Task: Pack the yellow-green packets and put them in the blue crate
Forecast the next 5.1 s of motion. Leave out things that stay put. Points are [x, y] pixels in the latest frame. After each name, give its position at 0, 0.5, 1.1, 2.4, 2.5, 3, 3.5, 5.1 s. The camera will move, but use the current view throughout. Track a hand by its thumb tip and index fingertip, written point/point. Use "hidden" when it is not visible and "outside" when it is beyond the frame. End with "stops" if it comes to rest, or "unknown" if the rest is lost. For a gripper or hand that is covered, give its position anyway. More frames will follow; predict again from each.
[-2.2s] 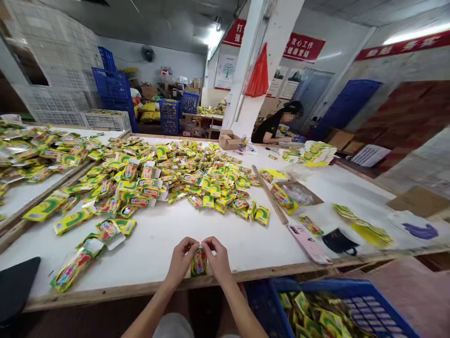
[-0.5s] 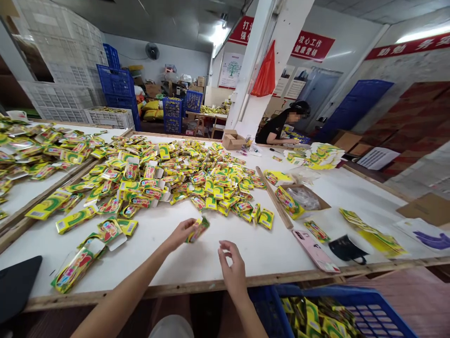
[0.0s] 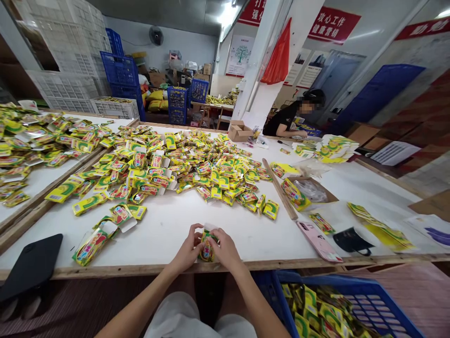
yellow-green packet: hidden hidden hidden [186, 196] [199, 219] [201, 248] [202, 250] hidden
left hand: [207, 242]/[204, 228] [204, 240]/[208, 237] [205, 238]/[209, 235] [186, 196]/[185, 189] [196, 215]/[195, 203] [201, 235]/[204, 234] [203, 236]/[206, 234] [168, 186]/[162, 178]
right hand: [211, 238]/[207, 237] [215, 235]/[212, 235] [211, 238]/[208, 236] [247, 253]/[247, 246] [233, 246]/[233, 237] [208, 236]/[206, 236] [208, 234]/[206, 235] [263, 241]/[264, 237]

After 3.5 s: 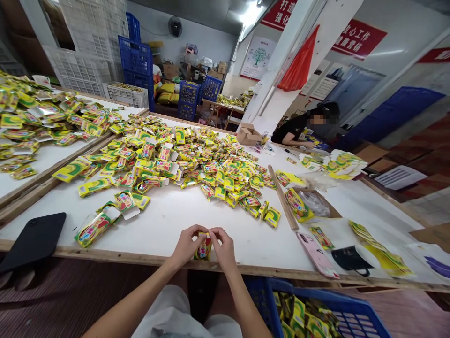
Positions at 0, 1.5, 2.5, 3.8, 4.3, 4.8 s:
yellow-green packet: hidden hidden [196, 223] [202, 246] [203, 246] hidden
yellow-green packet: hidden hidden hidden [196, 216] [196, 216] [198, 227]
left hand: [206, 233]/[209, 232] [174, 179]/[169, 170] [193, 225]/[193, 224] [204, 230]/[204, 228] [203, 235]/[207, 232] [196, 221]/[195, 219]
right hand: [211, 232]/[208, 233] [265, 247]/[266, 243] [215, 234]/[215, 228] [208, 229]/[206, 230] [208, 235]/[206, 235] unknown

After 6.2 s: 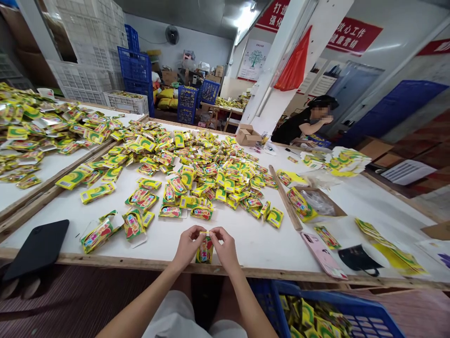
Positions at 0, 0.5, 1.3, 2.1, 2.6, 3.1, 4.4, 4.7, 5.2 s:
yellow-green packet: [205, 249] [215, 249] hidden hidden hidden hidden hidden hidden hidden
yellow-green packet: [201, 213] [201, 213] [206, 249] [207, 250] [207, 249] hidden hidden hidden hidden
yellow-green packet: [191, 202] [191, 202] [191, 202] [191, 202] [191, 202] [195, 206] [207, 245] [208, 248] [257, 224]
left hand: [206, 233]/[207, 233] [206, 234]/[210, 226] [207, 239]/[208, 234] [208, 235]/[210, 235] [207, 237]/[211, 236] [197, 211]/[200, 206] [204, 232]/[205, 232] [205, 234]/[206, 234] [187, 228]/[194, 223]
right hand: [211, 233]/[210, 235] [226, 243]/[223, 240] [217, 242]/[218, 233] [213, 235]/[212, 236] [212, 239]/[210, 238] [324, 293]/[325, 293] [210, 232]/[208, 233] [209, 234]/[208, 234] [263, 230]/[261, 227]

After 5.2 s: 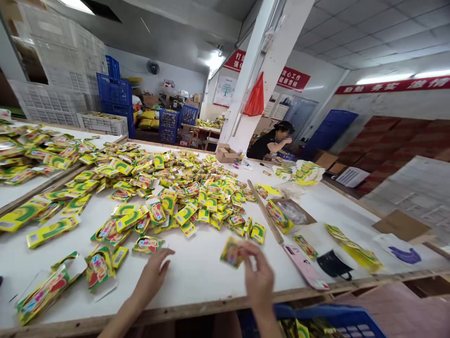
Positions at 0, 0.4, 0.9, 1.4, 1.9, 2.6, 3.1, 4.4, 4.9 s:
yellow-green packet: [148, 245] [151, 249] [176, 285] [187, 286] [182, 290] [193, 287] hidden hidden hidden
yellow-green packet: [131, 218] [131, 218] [131, 218] [131, 218] [131, 218] [131, 218] [129, 216] [181, 288] [185, 288]
left hand: [168, 262]/[176, 255] [160, 255]/[164, 238] [182, 267]/[175, 256] [182, 270]/[182, 265] [185, 269]/[185, 269] [180, 264]/[184, 258] [137, 218]/[136, 212] [182, 266]/[183, 266] [177, 264]/[182, 260]

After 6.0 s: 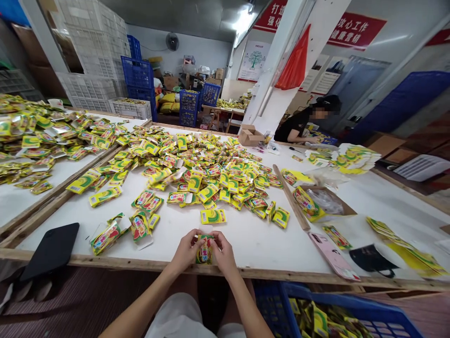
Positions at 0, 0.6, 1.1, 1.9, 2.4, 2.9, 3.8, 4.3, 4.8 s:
yellow-green packet: [204, 250] [205, 248] [221, 249] hidden hidden hidden hidden hidden hidden
yellow-green packet: [179, 198] [179, 198] [179, 198] [203, 239] [198, 241] [195, 243] hidden hidden hidden
yellow-green packet: [213, 216] [213, 216] [213, 216] [213, 216] [213, 216] [213, 216] [220, 219] [214, 240] [210, 249]
left hand: [205, 240]/[205, 237] [207, 233]/[207, 233] [200, 229]/[206, 226] [204, 234]/[201, 227] [200, 236]/[202, 232] [200, 232]/[201, 233] [220, 228]/[216, 215] [212, 239]/[208, 223] [209, 242]/[212, 236]
right hand: [211, 239]/[210, 235] [211, 233]/[209, 234] [229, 243]/[227, 240] [213, 239]/[214, 232] [208, 233]/[208, 229] [205, 233]/[204, 233] [331, 295]/[332, 292] [219, 239]/[223, 227] [217, 236]/[213, 238]

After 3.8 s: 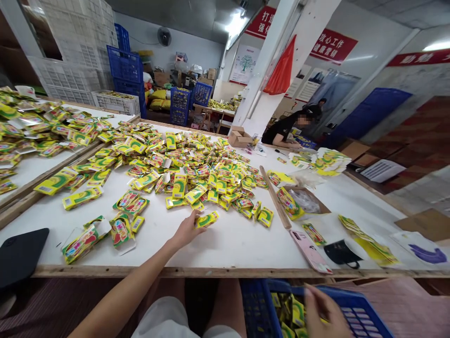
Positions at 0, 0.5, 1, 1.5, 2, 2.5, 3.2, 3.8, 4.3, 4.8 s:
yellow-green packet: [207, 220] [200, 241] [196, 250] [194, 253] [194, 252] hidden hidden hidden hidden hidden
yellow-green packet: [176, 202] [176, 202] [176, 202] [176, 202] [176, 202] [182, 207] [195, 250] [190, 253] [191, 252] hidden
yellow-green packet: [179, 185] [179, 185] [179, 185] [179, 185] [179, 185] [179, 185] [179, 185] [179, 185] [179, 185] [180, 199]
left hand: [207, 229]/[204, 215] [198, 240]/[195, 224] [196, 244]/[199, 237] [195, 237]/[197, 236] [195, 239]/[198, 239] [183, 212]/[179, 204] [194, 245]/[197, 233] [193, 237]/[195, 237] [193, 238]/[196, 238] [183, 206]/[178, 200]
right hand: [307, 290]/[308, 287] [205, 240]/[210, 228] [204, 237]/[200, 239] [199, 238]/[197, 236] [201, 241]/[198, 240] [308, 288]/[307, 283] [204, 244]/[202, 236] [197, 238]/[195, 237] [201, 240]/[198, 239] unknown

